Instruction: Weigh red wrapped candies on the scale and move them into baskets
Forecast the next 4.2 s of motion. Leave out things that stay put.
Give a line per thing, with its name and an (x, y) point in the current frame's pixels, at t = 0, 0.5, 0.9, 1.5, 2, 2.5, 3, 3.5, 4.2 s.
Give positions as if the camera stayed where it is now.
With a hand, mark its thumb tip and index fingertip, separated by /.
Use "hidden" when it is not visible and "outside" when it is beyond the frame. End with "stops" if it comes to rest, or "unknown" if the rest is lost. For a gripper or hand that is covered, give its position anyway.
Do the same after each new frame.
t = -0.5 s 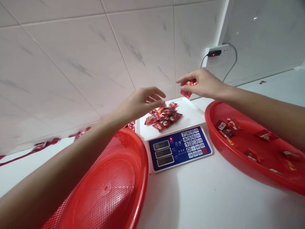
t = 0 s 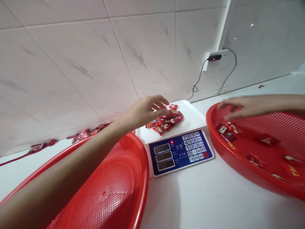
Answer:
small handful of red candies: (227, 132) (216, 114) (204, 94) (190, 96) (190, 99) (255, 116) hidden hidden hidden
left hand: (169, 110)/(168, 107) (171, 116)/(171, 115) (166, 103)/(166, 102) (164, 106)/(164, 103) (163, 108)/(163, 106) (151, 131)/(148, 107) (159, 136)/(155, 107) (166, 132)/(156, 107) (167, 126)/(165, 114)

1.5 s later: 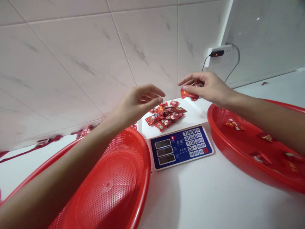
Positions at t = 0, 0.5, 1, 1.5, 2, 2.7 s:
small handful of red candies: (192, 92) (191, 95) (256, 111) hidden hidden hidden
left hand: (166, 101)/(165, 99) (164, 103)/(164, 101) (152, 126)/(149, 104) (160, 132)/(156, 103) (167, 128)/(158, 103) (168, 122)/(166, 111)
right hand: (180, 89)/(178, 86) (178, 94)/(176, 90) (239, 117)/(236, 111) (174, 127)/(164, 99) (170, 128)/(161, 103) (172, 124)/(166, 106)

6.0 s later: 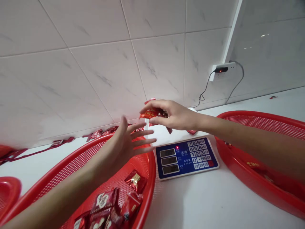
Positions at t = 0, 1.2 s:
left hand: (133, 116)/(151, 123) (118, 184)/(122, 174)
right hand: (149, 121)/(141, 116) (194, 131)/(189, 129)

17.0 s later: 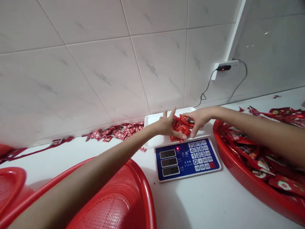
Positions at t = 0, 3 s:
pile of red and gold wrapped candies: (182, 127) (107, 210)
left hand: (183, 142)/(174, 111) (118, 171)/(127, 169)

